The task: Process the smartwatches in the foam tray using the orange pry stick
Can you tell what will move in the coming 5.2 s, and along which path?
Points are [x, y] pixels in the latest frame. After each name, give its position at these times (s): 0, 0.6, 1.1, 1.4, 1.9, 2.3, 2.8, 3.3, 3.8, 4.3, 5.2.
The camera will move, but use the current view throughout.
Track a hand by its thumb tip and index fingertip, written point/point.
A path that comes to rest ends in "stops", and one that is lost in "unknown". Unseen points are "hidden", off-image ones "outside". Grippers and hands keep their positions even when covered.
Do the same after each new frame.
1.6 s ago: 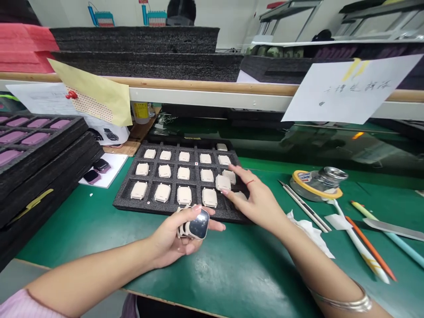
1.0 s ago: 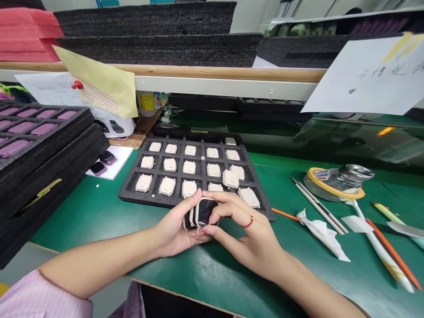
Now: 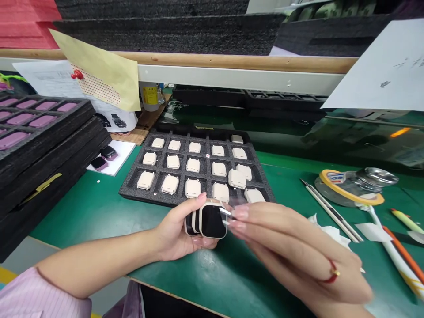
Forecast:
cream square smartwatch: [213, 221] [212, 222] [217, 222] [253, 177] [242, 175] [242, 175] [242, 175] [242, 175] [242, 175] [242, 175] hidden
cream square smartwatch: [197, 222] [198, 225] [198, 223] [204, 221] [213, 222] [214, 221] [218, 226] [215, 224] [217, 231] [220, 218] [244, 173]
cream square smartwatch: [189, 223] [192, 228] [190, 227] [192, 224] [195, 224] [195, 224] [196, 227] [194, 227] [200, 225] [198, 227] [214, 220]
left hand: [210, 195]/[225, 213] [214, 197]/[223, 225] [212, 193]/[226, 216] [217, 199]/[220, 212] [213, 191]/[226, 219] [214, 189]/[225, 218] [212, 193]/[236, 218] [214, 192]/[234, 223] [216, 199]/[225, 226] [219, 196]/[226, 219] [215, 192]/[227, 217]
right hand: [244, 228]/[235, 223] [206, 238]/[207, 206] [212, 233]/[213, 201] [241, 184]/[247, 170] [218, 233]/[228, 211] [216, 228]/[222, 233] [277, 183]/[285, 175] [268, 249]/[229, 235] [206, 241]/[211, 205] [217, 222]/[220, 198] [211, 232]/[219, 229]

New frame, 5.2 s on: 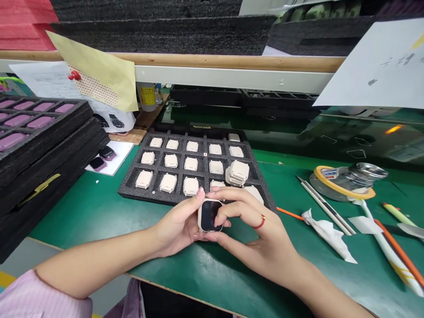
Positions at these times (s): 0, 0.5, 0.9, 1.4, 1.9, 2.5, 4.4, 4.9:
cream square smartwatch: [211, 216] [214, 221] [214, 221] [212, 219] [211, 222] [245, 171] hidden hidden
left hand: [211, 189]/[224, 213] [210, 188]/[237, 217] [209, 188]/[236, 216] [211, 190]/[225, 222] [209, 184]/[224, 218] [220, 195]/[217, 223] unknown
right hand: [208, 227]/[216, 225] [274, 182]/[274, 194] [265, 194]/[271, 188] [228, 242]/[209, 237] [207, 234]/[215, 202] [236, 179]/[241, 164] [177, 125]/[179, 121] [154, 128]/[156, 122]

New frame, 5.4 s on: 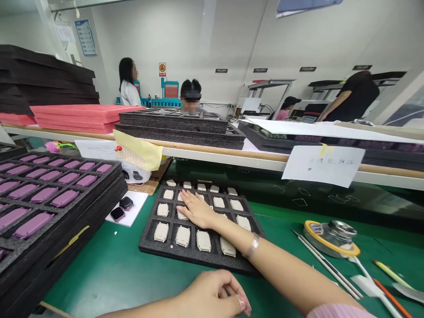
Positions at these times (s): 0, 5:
left hand: [249, 301]/[243, 302] outside
right hand: [177, 209]/[176, 196] [311, 304]/[293, 283]

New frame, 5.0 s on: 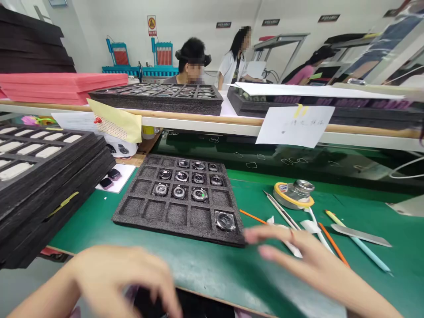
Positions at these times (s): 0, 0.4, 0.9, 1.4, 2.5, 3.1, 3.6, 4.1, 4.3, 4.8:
round black smartwatch: [199, 193] [201, 194] [202, 195] [197, 183] [202, 219] [199, 217] [200, 217] [198, 222] stops
orange pry stick: [260, 220] [252, 204] [212, 228] [223, 224] [232, 229] [257, 211] [247, 224] [220, 227] [211, 234] [215, 235]
clear protective film: hidden hidden hidden hidden [202, 220] [227, 188] [222, 217] [203, 223] hidden hidden
left hand: [170, 309]/[187, 284] [194, 199]/[204, 200] [193, 197]/[206, 194] [195, 185]/[204, 181] [200, 203]/[215, 221] [194, 197]/[215, 213] [196, 197]/[216, 214] [198, 202]/[210, 223] [199, 204]/[206, 227] [203, 209]/[196, 218]
right hand: [254, 236]/[245, 224] [253, 202]/[249, 202] [210, 216]/[204, 211] [198, 201]/[192, 204] [206, 215]/[208, 216] [230, 190]/[233, 183] [220, 204]/[223, 205] [201, 223]/[201, 206] [194, 235]/[193, 209] [194, 238]/[197, 210]

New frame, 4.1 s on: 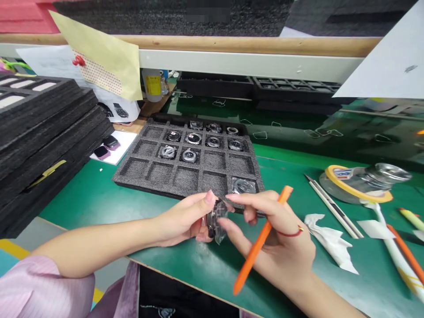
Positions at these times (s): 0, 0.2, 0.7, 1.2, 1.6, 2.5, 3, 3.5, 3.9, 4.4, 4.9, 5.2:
round black smartwatch: [215, 219] [215, 221] [220, 220] [217, 220] [216, 217] [220, 234] [218, 236] [218, 237] [218, 235] stops
orange pry stick: [262, 240] [242, 247] [250, 252] [250, 252] [248, 247] outside outside [307, 314] outside [276, 313] stops
left hand: [218, 188]/[231, 217] [221, 193]/[225, 221] [228, 201]/[210, 207] [227, 207]/[206, 206] [233, 218]/[212, 206] [229, 231]/[233, 237] [227, 243]/[214, 236] [227, 240]/[229, 233] [224, 234]/[226, 229] [226, 233]/[225, 229] stops
right hand: [218, 217]/[222, 196] [205, 232]/[209, 198] [206, 236]/[215, 200] [205, 237]/[214, 200] [210, 228]/[211, 201] outside outside/[417, 172] [248, 259]/[252, 262] [246, 262]/[249, 270] [246, 265]/[250, 278] [244, 262]/[249, 274] [245, 263]/[248, 276]

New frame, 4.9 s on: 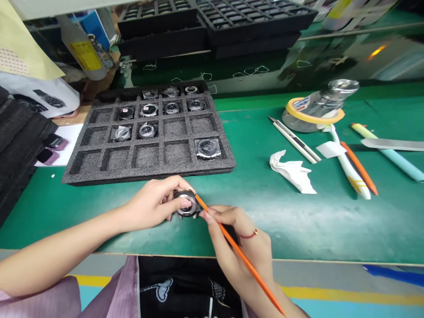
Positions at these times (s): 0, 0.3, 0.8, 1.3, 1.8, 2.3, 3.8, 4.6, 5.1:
round black smartwatch: [186, 204] [186, 203] [186, 203] [186, 203] [186, 205] [185, 206] [175, 218] [178, 215] [180, 211]
orange pry stick: [240, 254] [241, 256] [226, 270] [239, 261] [238, 249] [235, 268] [211, 241] [217, 242] [218, 244]
left hand: [193, 200]/[193, 198] [193, 200]/[193, 197] [192, 199]/[190, 197] [192, 199]/[190, 197] [191, 201]/[190, 197] [191, 202]/[191, 198] [184, 242]/[183, 209] [182, 238]/[194, 202] [182, 251]/[200, 192]
right hand: [211, 222]/[213, 232] [212, 223]/[213, 234] [210, 230]/[208, 241] [209, 220]/[208, 229] [208, 217]/[208, 225] [212, 230]/[210, 239] [175, 248]/[189, 235] [174, 237]/[188, 238] [177, 232]/[188, 235]

